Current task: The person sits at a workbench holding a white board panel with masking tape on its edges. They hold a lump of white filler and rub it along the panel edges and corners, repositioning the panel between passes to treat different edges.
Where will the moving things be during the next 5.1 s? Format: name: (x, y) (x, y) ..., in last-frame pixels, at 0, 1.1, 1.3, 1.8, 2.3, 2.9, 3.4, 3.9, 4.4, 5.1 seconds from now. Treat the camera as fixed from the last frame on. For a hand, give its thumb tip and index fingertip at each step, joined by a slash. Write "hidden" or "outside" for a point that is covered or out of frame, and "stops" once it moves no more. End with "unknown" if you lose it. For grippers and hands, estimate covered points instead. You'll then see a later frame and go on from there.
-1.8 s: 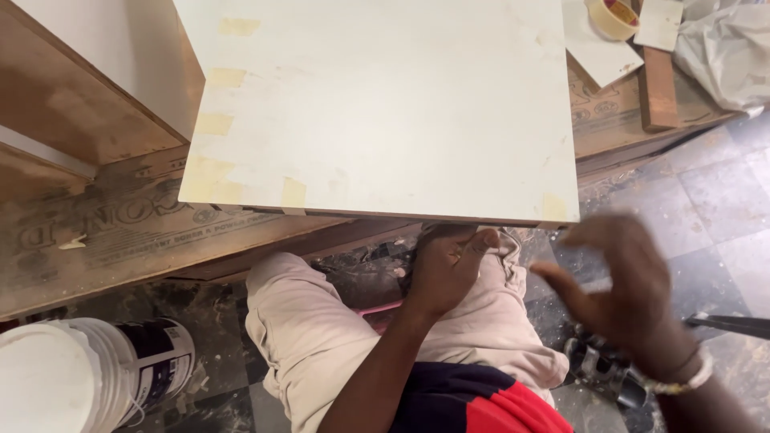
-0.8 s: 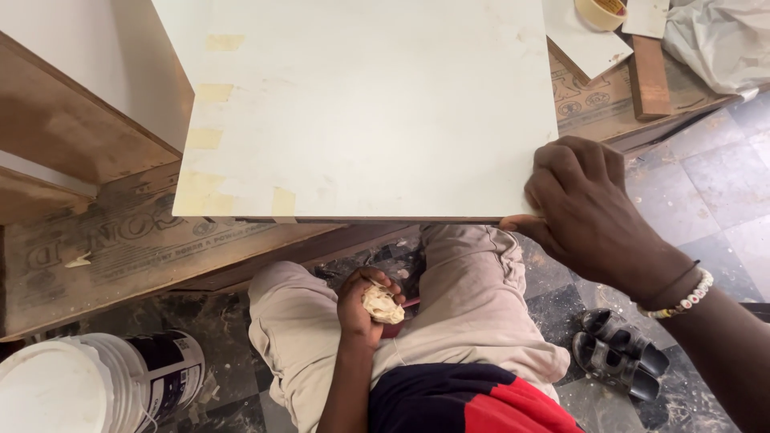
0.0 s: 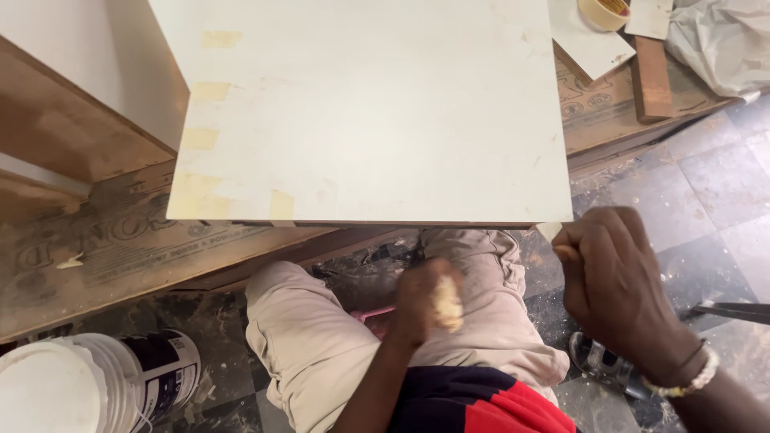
white board panel: (371, 106) (371, 106) (371, 106) (371, 106) (371, 106) (380, 88) (389, 88) (392, 90) (370, 80) (370, 80)
crumpled ball of masking tape: (446, 303) (426, 303) (415, 310) (404, 316) (400, 318) (203, 273) (245, 262) (265, 279) (370, 292) (377, 289)
masking tape strip: (549, 231) (453, 277) (439, 288) (426, 306) hidden hidden hidden hidden hidden hidden
masking tape strip: (282, 207) (282, 207) (282, 207) (282, 207) (282, 207) (282, 207) (282, 207) (282, 207) (282, 207) (339, 206)
left hand: (420, 269)/(450, 284) (454, 295)/(437, 285) (441, 308)/(431, 284) (366, 295)/(421, 283) (331, 296)/(387, 266) (164, 244)/(200, 254) (242, 224)/(255, 230) (280, 244)/(290, 264) (347, 263)/(363, 258) (375, 265)/(380, 266)
right hand: (556, 245)/(564, 252) (458, 291)/(454, 269) (446, 291)/(442, 282) (432, 299)/(429, 290) (409, 317)/(400, 282) (497, 243)/(487, 218) (590, 164)/(549, 134) (606, 114)/(567, 105) (380, 256)/(394, 197) (354, 215)/(355, 194)

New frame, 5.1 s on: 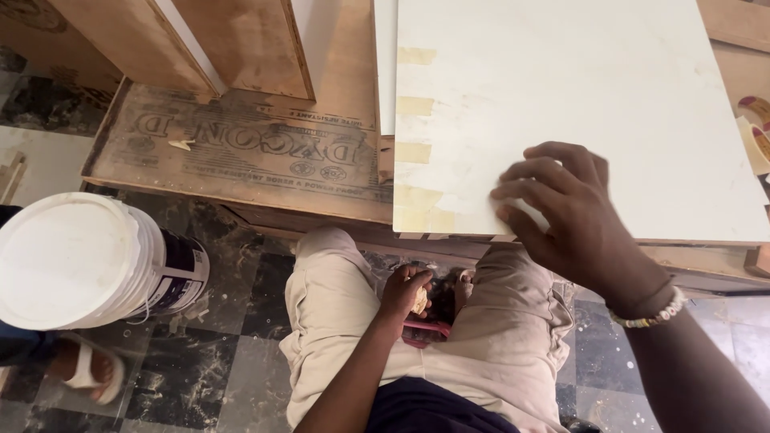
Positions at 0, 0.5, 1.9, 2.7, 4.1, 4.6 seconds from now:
crumpled ball of masking tape: (417, 295) (416, 295) hidden (401, 251) (308, 147) (494, 63)
masking tape strip: (469, 207) (507, 224) hidden hidden hidden hidden
left hand: (428, 272)/(428, 275) (426, 271)/(426, 275) (465, 230)/(455, 226) (423, 248)/(420, 228) (322, 148)/(322, 153) (491, 76)/(484, 67)
right hand: (493, 221)/(502, 203) (512, 207)/(515, 208) (431, 253)/(452, 201) (420, 231)/(440, 208) (478, 235)/(496, 192) (548, 216)/(524, 187)

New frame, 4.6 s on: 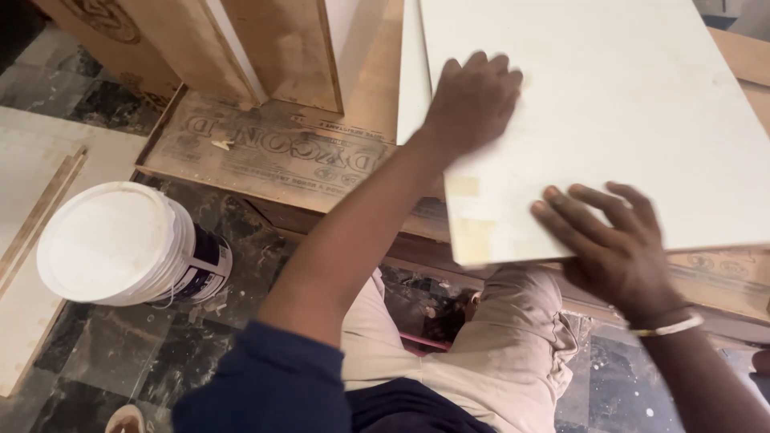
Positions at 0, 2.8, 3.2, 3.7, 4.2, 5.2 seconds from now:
white board panel: (590, 123) (580, 104) (605, 115) (656, 116) stops
crumpled ball of masking tape: (520, 84) hidden (448, 81) (577, 98) (714, 116) (715, 115)
masking tape strip: (430, 73) (430, 73) (430, 73) (590, 153) (746, 232) (690, 267)
left hand: (516, 96)/(510, 87) (441, 98)/(432, 92) (445, 90)/(442, 81) (703, 114)/(717, 108) (698, 116)/(707, 113) (700, 115)/(709, 113)
right hand: (561, 230)/(539, 199) outside (757, 204)/outside (675, 248)/(721, 211) (734, 218)/(739, 211) outside

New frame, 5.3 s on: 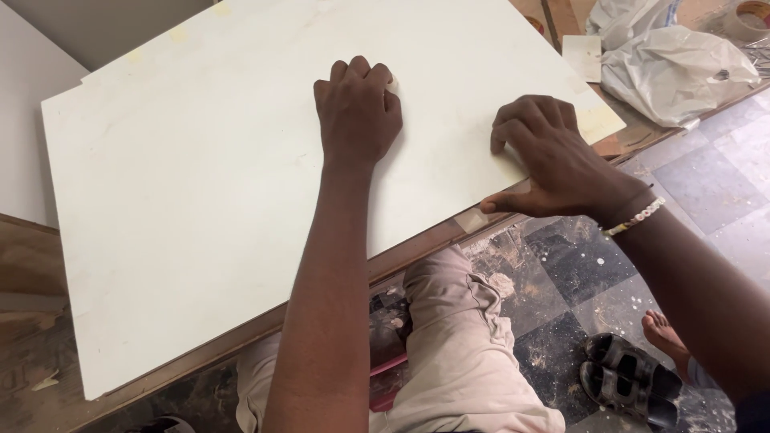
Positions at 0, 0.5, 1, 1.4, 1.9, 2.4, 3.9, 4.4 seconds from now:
masking tape strip: (507, 162) (513, 168) (524, 207) (528, 210) hidden hidden hidden hidden
right hand: (490, 206)/(501, 149) (501, 192)/(527, 165) (541, 228)/(543, 237) (563, 187)/(544, 201) (500, 194)/(492, 196) (475, 203)/(473, 203) (581, 139)/(579, 149) (568, 145)/(580, 145)

